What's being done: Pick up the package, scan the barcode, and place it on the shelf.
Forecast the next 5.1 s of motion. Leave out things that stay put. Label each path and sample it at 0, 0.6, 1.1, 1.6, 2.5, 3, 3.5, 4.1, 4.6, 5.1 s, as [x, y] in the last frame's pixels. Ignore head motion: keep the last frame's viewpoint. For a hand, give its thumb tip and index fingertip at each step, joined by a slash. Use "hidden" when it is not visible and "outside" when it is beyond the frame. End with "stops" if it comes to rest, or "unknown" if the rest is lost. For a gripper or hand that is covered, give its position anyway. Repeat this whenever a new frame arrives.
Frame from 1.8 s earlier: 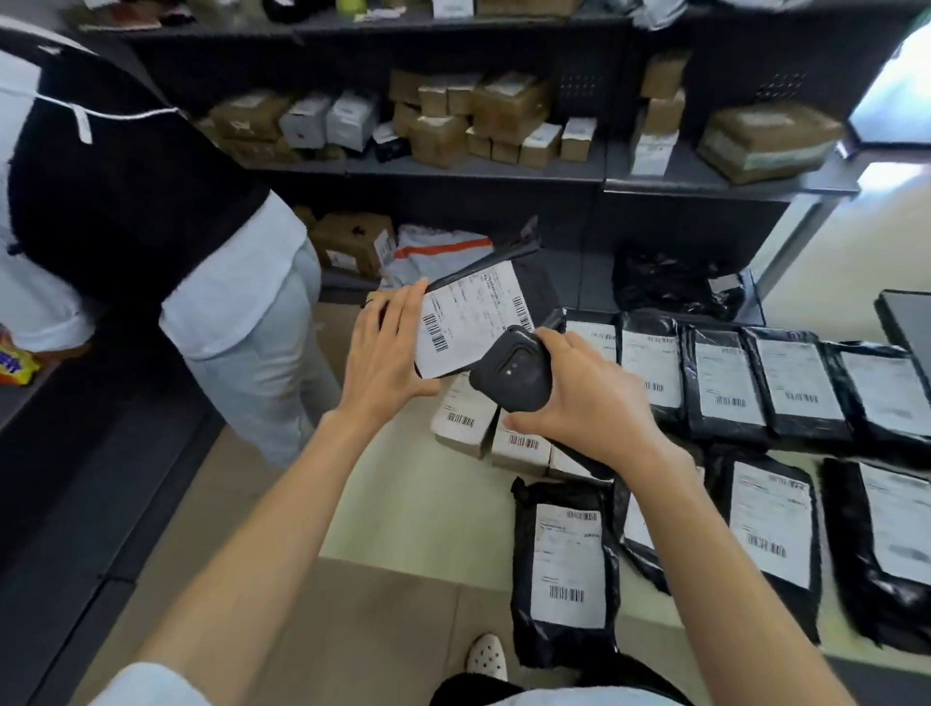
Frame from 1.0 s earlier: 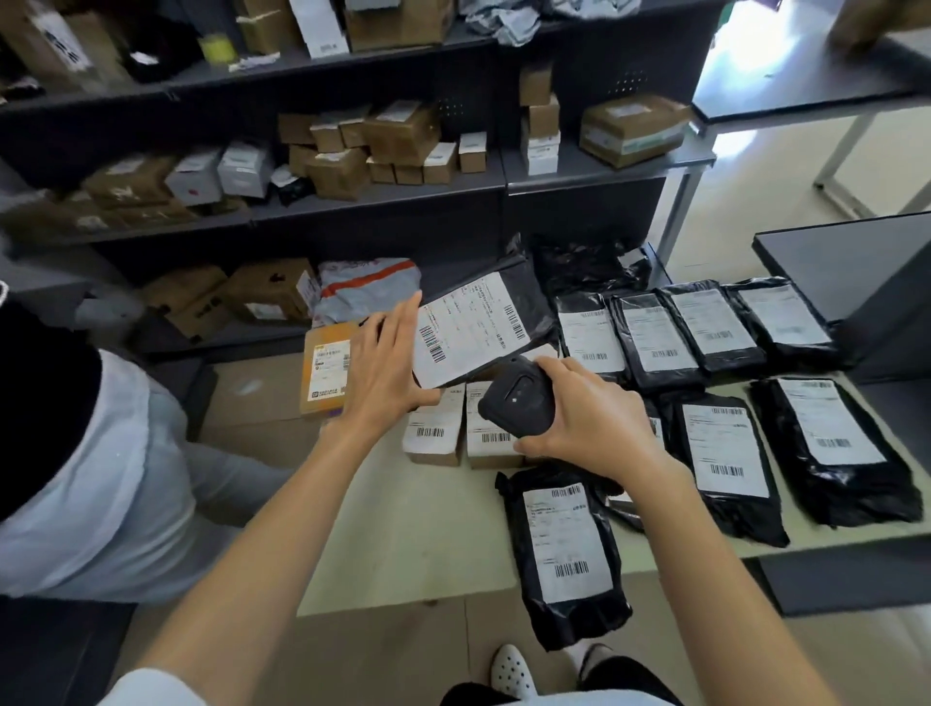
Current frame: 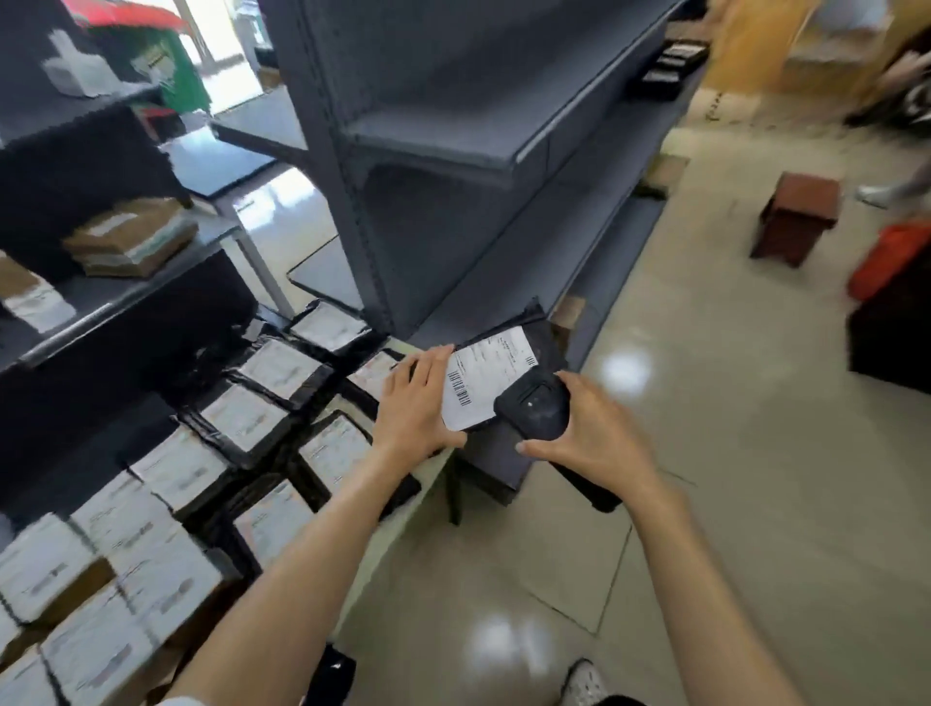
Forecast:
black handheld barcode scanner: [550, 428] [832, 290] [878, 130] [873, 88] [813, 30] [764, 33] [722, 60] [710, 70] [715, 67] [716, 58]
black plastic package with white label: [492, 371] [785, 226] [830, 97] [838, 64] [788, 4] [748, 8] [706, 41] [685, 53] [682, 50] [693, 40]
left hand: [466, 439]/[446, 348] [728, 292]/[718, 217] [782, 151]/[780, 96] [796, 112]/[798, 69] [765, 42]/[753, 17] [730, 55]/[707, 35] [695, 90]/[676, 77] [683, 100]/[667, 87] [676, 94]/[665, 85] [699, 89]/[685, 83]
right hand: [514, 446]/[551, 374] [798, 297]/[833, 257] [847, 128]/[877, 117] [853, 85]/[868, 81] [802, 30]/[809, 25] [761, 32]/[753, 32] [724, 59]/[709, 59] [710, 70]/[700, 70] [717, 67]/[704, 68] [725, 59]/[702, 61]

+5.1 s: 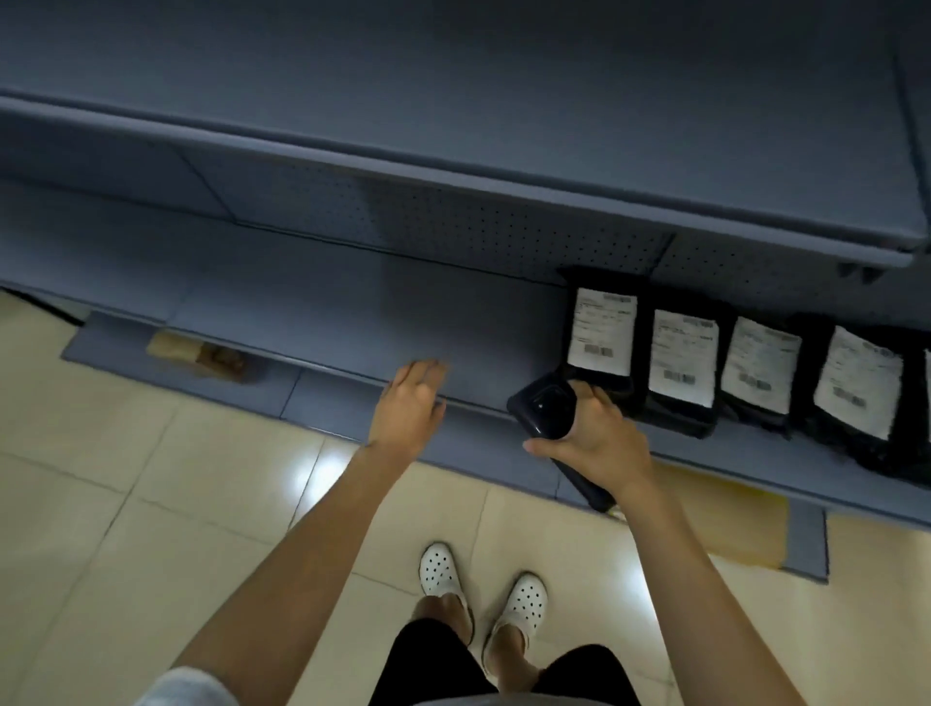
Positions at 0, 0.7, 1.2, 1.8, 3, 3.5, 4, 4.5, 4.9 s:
black handheld barcode scanner: [560, 429] outside outside outside outside outside outside outside outside
left hand: [437, 404]/[443, 362] outside outside outside outside outside outside outside outside
right hand: [521, 446]/[560, 392] outside outside outside outside outside outside outside outside

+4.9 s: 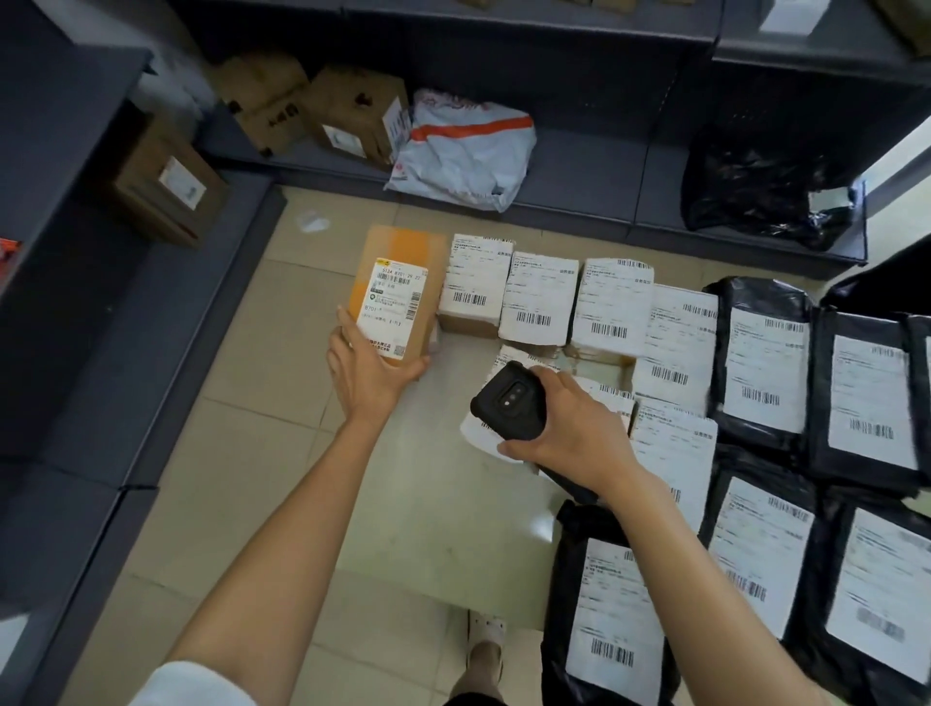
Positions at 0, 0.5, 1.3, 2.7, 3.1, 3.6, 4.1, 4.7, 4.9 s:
black handheld barcode scanner: [527, 419] [536, 542] outside hidden hidden hidden hidden hidden hidden
flat orange cardboard box: [396, 296] [487, 327] [707, 395] outside hidden hidden hidden hidden hidden
left hand: [430, 355]/[336, 312] [449, 434]/[386, 311] [573, 486]/[641, 323] outside unknown
right hand: [497, 444]/[529, 371] [487, 565]/[554, 467] outside unknown

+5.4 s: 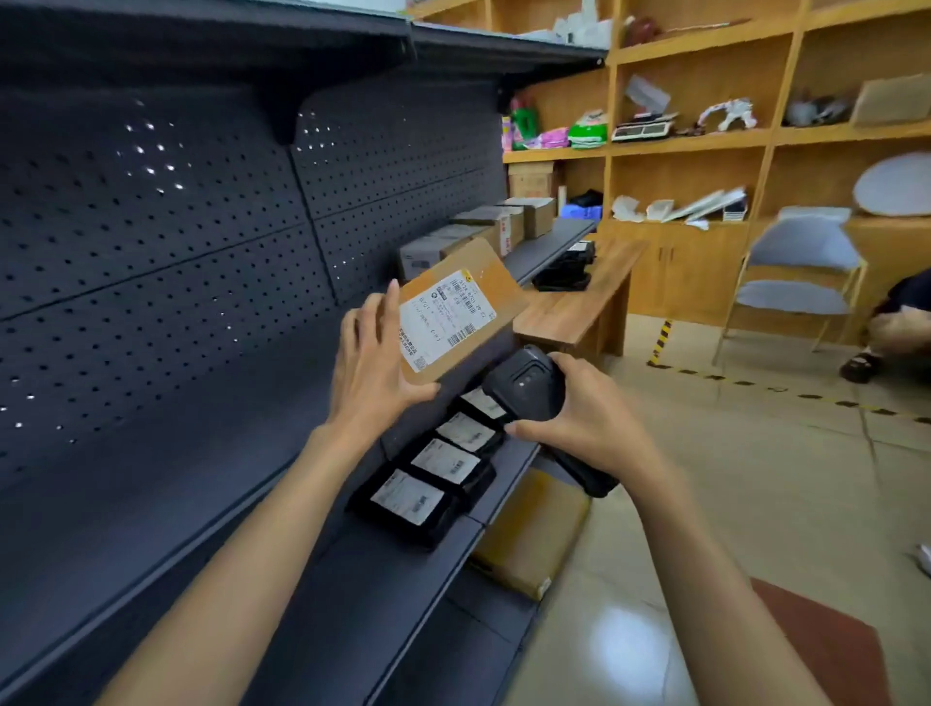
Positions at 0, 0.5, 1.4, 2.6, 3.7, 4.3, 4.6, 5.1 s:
black handheld barcode scanner: [543, 408] [499, 319] [493, 299] [226, 532] hidden hidden hidden hidden
flat orange cardboard box: [454, 310] [382, 286] [412, 287] hidden hidden hidden hidden hidden
left hand: [440, 388]/[386, 283] [399, 334]/[332, 283] [422, 312]/[408, 287] outside unknown
right hand: [502, 426]/[539, 361] [481, 336]/[487, 282] [481, 315]/[485, 276] [234, 588]/[139, 497] unknown

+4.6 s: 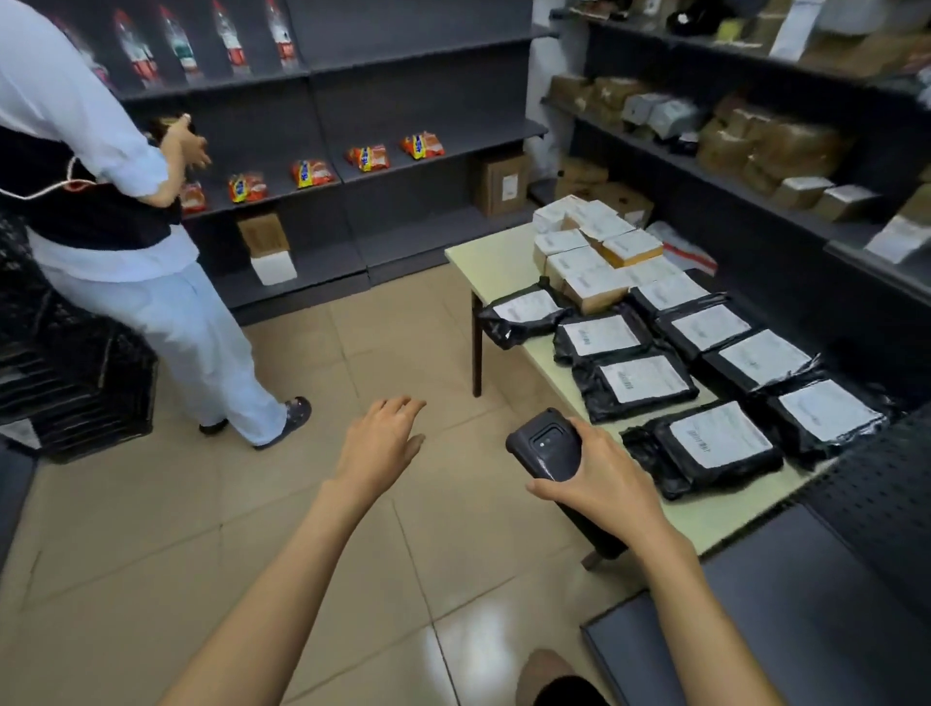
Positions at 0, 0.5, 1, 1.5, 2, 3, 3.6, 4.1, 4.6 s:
black handheld barcode scanner: [560, 467] [563, 278] [569, 248] [570, 246] [553, 248] [547, 168] [547, 181] [537, 248] [457, 418]
small cardboard box with white label: [560, 247] [560, 247] [560, 247] [560, 247] [549, 238] [576, 167] [590, 170] [619, 272] [569, 476]
left hand: [421, 434]/[420, 400] [486, 282]/[491, 266] [529, 242]/[539, 226] [553, 254]/[551, 222] [527, 246]/[534, 220] [545, 173]/[569, 133] [559, 171]/[584, 138] [584, 254]/[634, 229] [544, 421]/[596, 435]
right hand: [524, 484]/[556, 428] [540, 282]/[572, 260] [550, 246]/[584, 239] [552, 241]/[590, 245] [537, 243]/[575, 243] [530, 166]/[564, 163] [530, 174]/[567, 178] [535, 228]/[568, 256] [469, 388]/[475, 442]

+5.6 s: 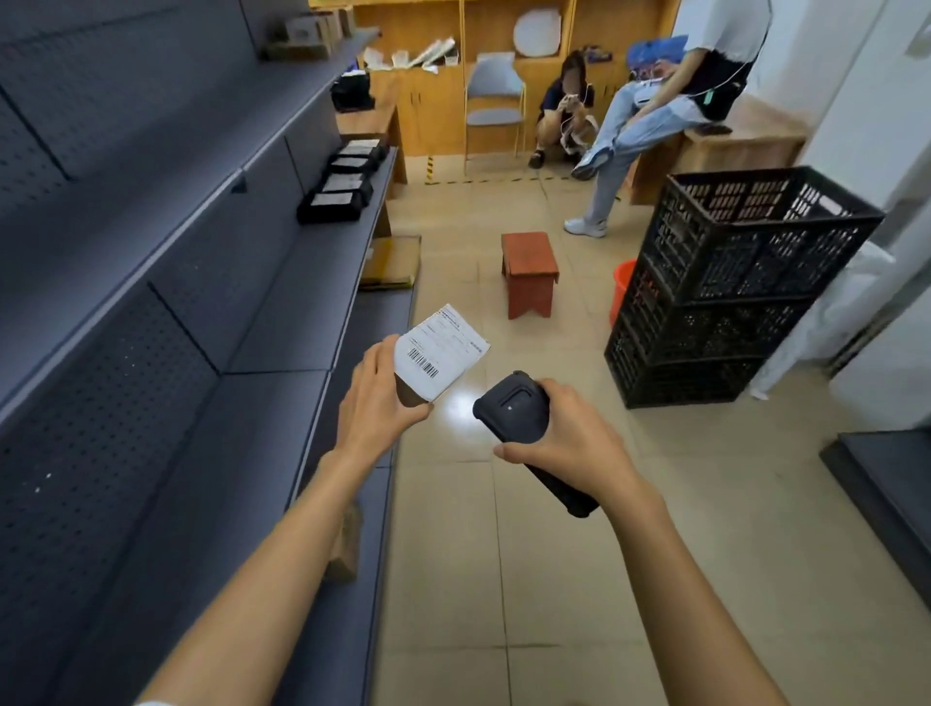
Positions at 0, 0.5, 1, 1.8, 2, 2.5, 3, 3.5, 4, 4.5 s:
black handheld barcode scanner: [529, 431] [513, 229] [471, 141] [400, 47] [379, 40] [346, 41] [337, 32] [340, 41] [404, 89] [399, 226]
small cardboard box with white label: [438, 354] [459, 207] [432, 119] [370, 2] [351, 3] [315, 21] [317, 8] hidden hidden hidden
left hand: [433, 405]/[402, 338] [458, 243]/[434, 200] [432, 149]/[412, 115] [370, 35]/outside [350, 35]/[324, 8] [311, 43]/[288, 30] [309, 45]/[288, 17] [339, 62]/[322, 42] [446, 134]/[434, 116] [481, 287]/[471, 284]
right hand: [497, 450]/[525, 397] [493, 236]/[507, 216] [458, 145]/[466, 133] [395, 48]/[388, 30] [377, 43]/[366, 27] [347, 44]/[334, 30] [341, 37]/[319, 18] [357, 43]/[313, 22] [429, 88]/[382, 69] [433, 224]/[383, 230]

